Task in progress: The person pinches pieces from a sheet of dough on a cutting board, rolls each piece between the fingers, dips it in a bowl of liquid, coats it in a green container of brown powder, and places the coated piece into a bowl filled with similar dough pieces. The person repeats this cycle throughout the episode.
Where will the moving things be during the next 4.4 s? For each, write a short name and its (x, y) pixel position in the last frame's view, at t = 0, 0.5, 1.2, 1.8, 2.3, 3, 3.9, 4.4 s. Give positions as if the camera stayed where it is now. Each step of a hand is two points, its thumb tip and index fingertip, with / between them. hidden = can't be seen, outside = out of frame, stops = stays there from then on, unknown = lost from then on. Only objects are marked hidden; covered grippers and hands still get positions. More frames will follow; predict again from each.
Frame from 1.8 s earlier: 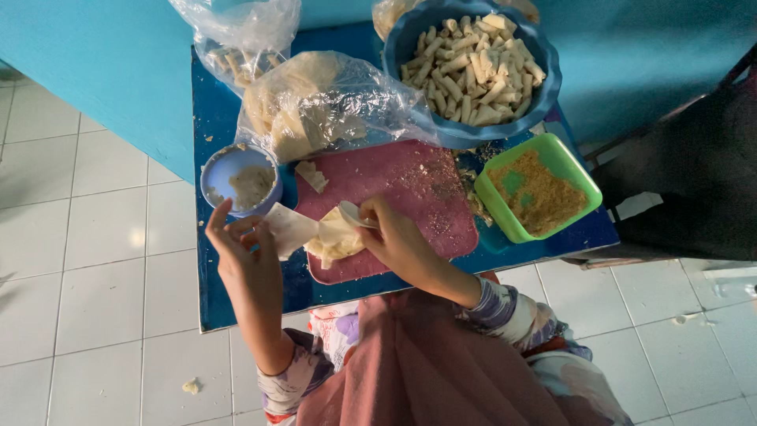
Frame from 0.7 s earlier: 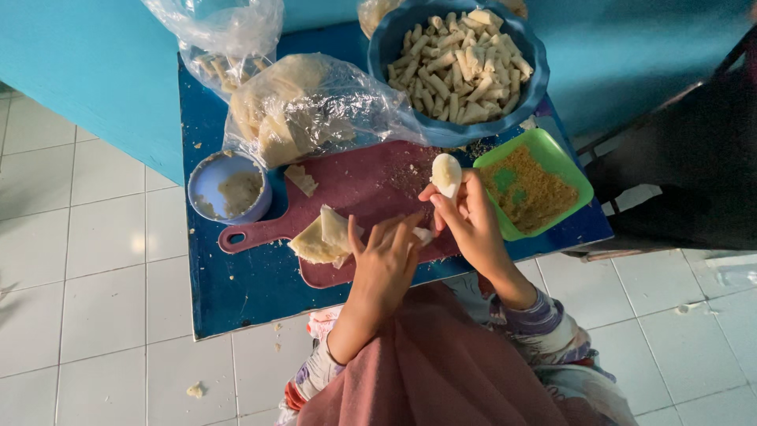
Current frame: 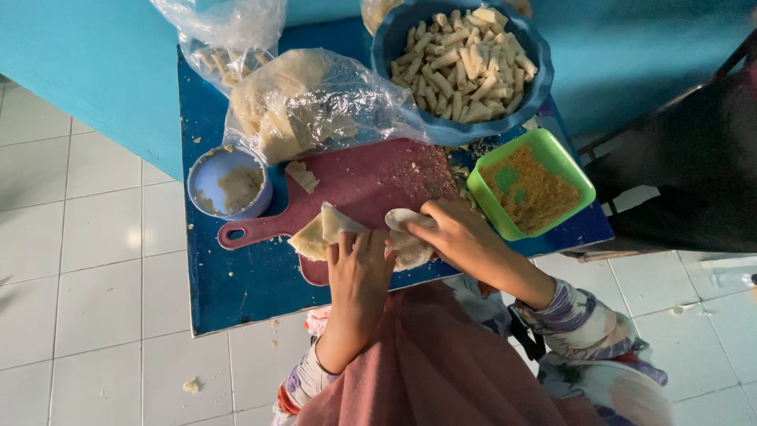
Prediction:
white plastic spoon: (409, 220) (415, 197) (428, 192) stops
thin dough wrapper piece: (409, 250) (410, 243) (405, 235) stops
left hand: (394, 253)/(386, 240) (392, 252)/(379, 237) (385, 242)/(372, 231) (383, 252)/(363, 240) (378, 249)/(365, 235) (379, 249)/(367, 240) (402, 246)/(391, 229) (400, 251)/(398, 242)
right hand: (432, 233)/(408, 224) (432, 218)/(420, 206) (514, 199)/(514, 179) (505, 210)/(505, 208) (487, 197)/(492, 196) (408, 239)/(409, 228) (412, 246)/(413, 228) (412, 264)/(408, 242)

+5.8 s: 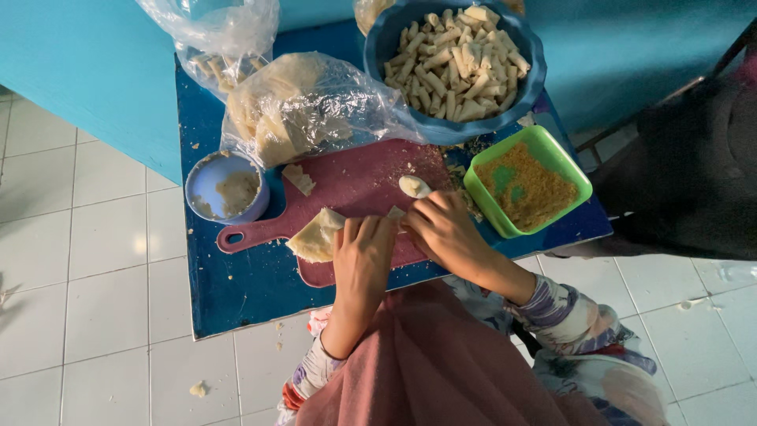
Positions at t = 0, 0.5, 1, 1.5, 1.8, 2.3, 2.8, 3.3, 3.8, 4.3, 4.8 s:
white plastic spoon: (418, 188) (418, 188) (418, 188) (418, 188) (418, 188) (415, 191) (409, 218) (417, 188) (409, 214) (408, 203) (408, 211)
thin dough wrapper piece: (399, 221) (398, 208) (397, 193) hidden hidden hidden hidden hidden hidden hidden hidden
thin dough wrapper piece: hidden hidden (346, 229) (355, 226) (365, 210) (410, 234) (412, 239) (409, 232) stops
left hand: (390, 236)/(392, 225) (382, 248)/(387, 213) (341, 241)/(325, 228) (351, 226)/(341, 221) (361, 217)/(354, 213) (375, 243)/(377, 222) (396, 246)/(390, 233) (381, 239)/(380, 233) (381, 255)/(387, 222) (383, 256)/(393, 229) (382, 257)/(390, 230)
right hand: (410, 233)/(404, 218) (404, 252)/(398, 217) (403, 177)/(405, 170) (384, 233)/(387, 222) (461, 141)/(466, 116) (436, 200)/(425, 179) (422, 235)/(413, 226) (436, 210)/(417, 193) (427, 231)/(407, 216) (411, 219)/(413, 199) (415, 227)/(418, 212)

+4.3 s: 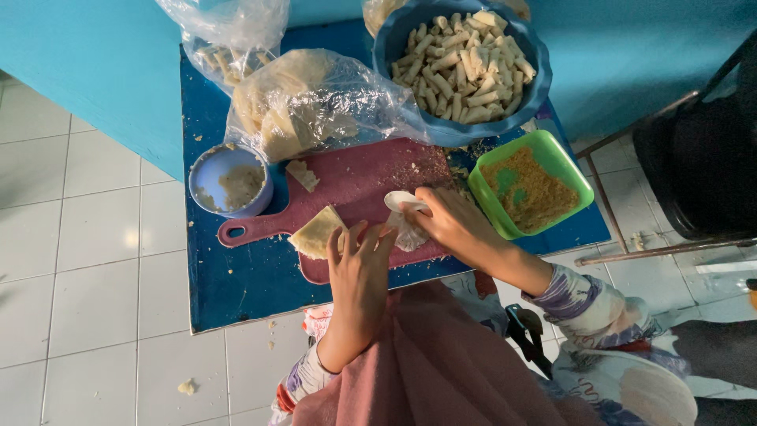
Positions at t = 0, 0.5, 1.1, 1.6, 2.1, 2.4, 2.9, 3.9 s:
white plastic spoon: (408, 204) (408, 212) (425, 192) stops
left hand: (381, 256)/(392, 229) (379, 257)/(389, 230) (376, 244)/(366, 227) (376, 246)/(369, 237) (381, 277)/(390, 236) (401, 261)/(410, 242) (381, 249)/(373, 238) (380, 247)/(373, 248)
right hand: (410, 220)/(412, 200) (413, 228)/(417, 213) (432, 219)/(434, 210) (514, 215)/(516, 207) (506, 213)/(496, 193) (507, 207)/(504, 202) (499, 190)/(503, 187) (407, 251)/(402, 240)

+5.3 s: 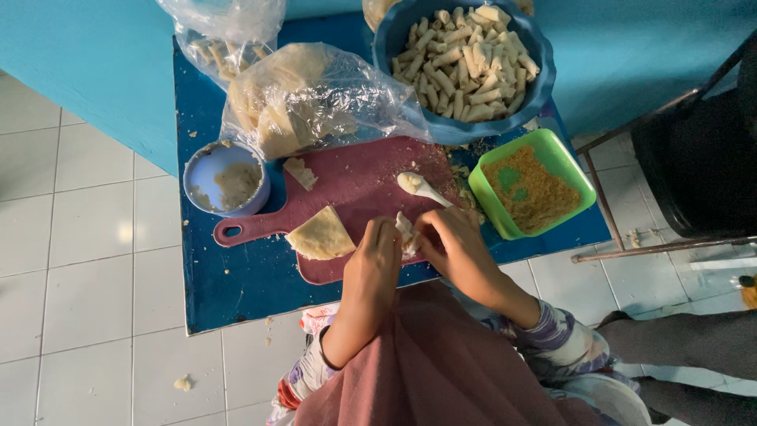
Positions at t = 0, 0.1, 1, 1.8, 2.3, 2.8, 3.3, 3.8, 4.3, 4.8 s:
thin dough wrapper piece: (405, 235) (405, 235) (401, 236) (400, 227) (399, 226) (398, 226) (398, 224) (397, 230) (391, 222) (389, 207)
left hand: (394, 253)/(399, 235) (389, 254)/(394, 236) (391, 254)/(394, 232) (399, 236)/(393, 229) (396, 234)/(392, 228) (396, 241)/(391, 229) (393, 235)/(395, 227) (399, 234)/(395, 219) (384, 230)/(384, 206) (311, 234)/(310, 217)
right hand: (419, 241)/(420, 231) (418, 241)/(418, 230) (406, 266)/(402, 245) (411, 240)/(407, 231) (408, 237)/(410, 230) (407, 244)/(400, 230) (407, 237)/(405, 225) (409, 234)/(402, 220) (415, 242)/(397, 216) (393, 213)/(392, 201)

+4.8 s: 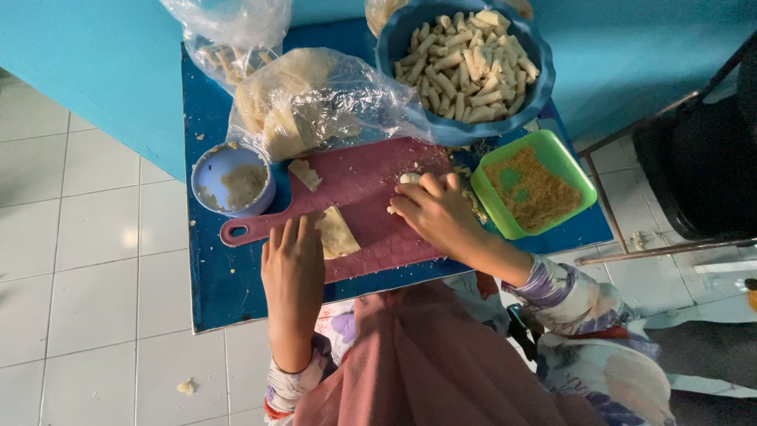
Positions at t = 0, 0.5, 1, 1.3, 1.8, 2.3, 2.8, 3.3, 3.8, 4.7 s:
thin dough wrapper piece: hidden hidden hidden (342, 239) (338, 237) (334, 231) (336, 232) (259, 218) (402, 218) (404, 223)
left hand: (315, 236)/(313, 219) (354, 247)/(346, 233) (349, 250)/(343, 234) (340, 254)/(345, 237) (332, 241)/(329, 235) (330, 241)/(330, 237) (333, 241)/(331, 235) (229, 222)/(235, 214) (415, 238)/(415, 229) (383, 228)/(375, 220)
right hand: (396, 215)/(394, 203) (391, 222)/(382, 202) (371, 248)/(359, 237) (368, 246)/(362, 235) (367, 250)/(354, 236) (368, 258)/(341, 241) (365, 255)/(341, 242) (368, 252)/(350, 243) (428, 198)/(428, 171) (437, 208)/(422, 196)

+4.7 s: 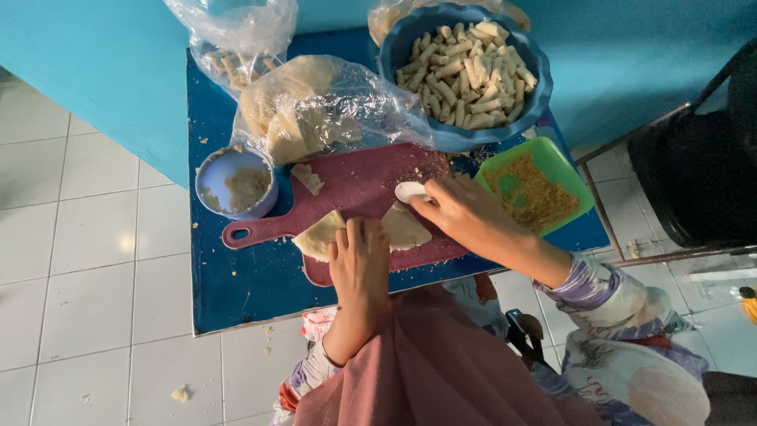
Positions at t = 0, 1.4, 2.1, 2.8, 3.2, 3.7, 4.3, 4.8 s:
white plastic spoon: (418, 193) (426, 178) (427, 191) stops
left hand: (383, 233)/(374, 225) (388, 230)/(374, 210) (379, 239)/(375, 225) (387, 238)/(379, 227) (395, 247)/(377, 225) (397, 245)/(377, 222) (393, 240)/(391, 227) (399, 245)/(389, 228)
right hand: (436, 214)/(421, 201) (438, 204)/(431, 188) (521, 226)/(507, 206) (526, 197)/(532, 198) (401, 234)/(405, 228) (400, 242)/(401, 232) (420, 237)/(424, 226) (407, 255)/(399, 236)

